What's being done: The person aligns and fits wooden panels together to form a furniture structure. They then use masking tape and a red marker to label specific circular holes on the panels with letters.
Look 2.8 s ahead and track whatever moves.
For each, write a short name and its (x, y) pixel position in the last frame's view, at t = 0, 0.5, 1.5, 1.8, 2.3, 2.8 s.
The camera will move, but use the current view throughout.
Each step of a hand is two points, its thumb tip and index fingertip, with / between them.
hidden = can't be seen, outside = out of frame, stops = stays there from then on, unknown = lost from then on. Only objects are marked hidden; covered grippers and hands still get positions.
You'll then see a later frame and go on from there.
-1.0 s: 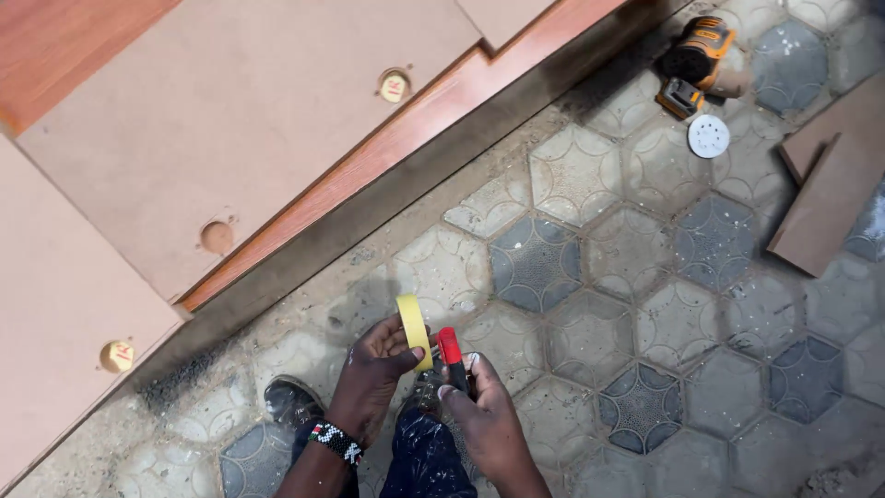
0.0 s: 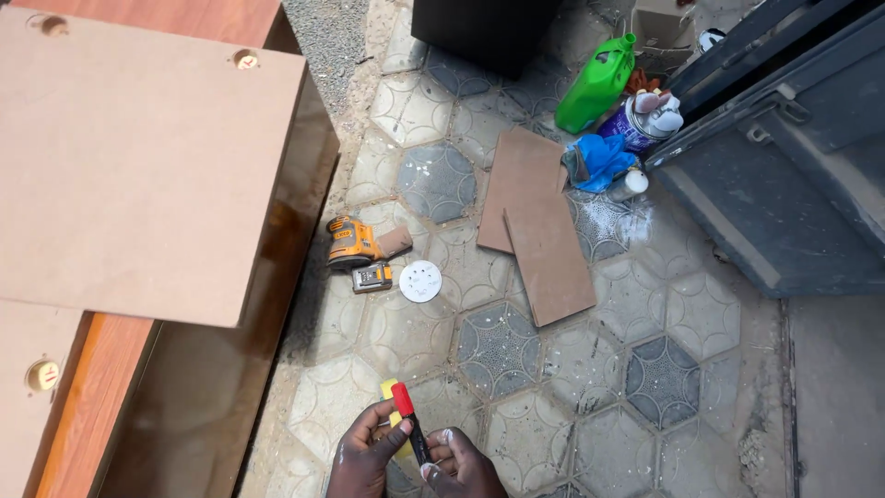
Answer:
yellow masking tape roll: (393, 408) (503, 300) (576, 134) (649, 71) (657, 41) (657, 41)
black marker with red cap: (411, 421) (523, 310) (611, 100) (673, 24) (669, 25) hidden
left hand: (410, 425)/(407, 405) (554, 256)/(549, 251) (609, 63)/(604, 66) (641, 11)/(634, 21) (560, 61)/(561, 67) (488, 83)/(490, 80)
right hand: (427, 470)/(424, 444) (542, 309)/(539, 304) (626, 65)/(624, 78) outside/(698, 14) (603, 108)/(602, 118) (596, 132)/(590, 139)

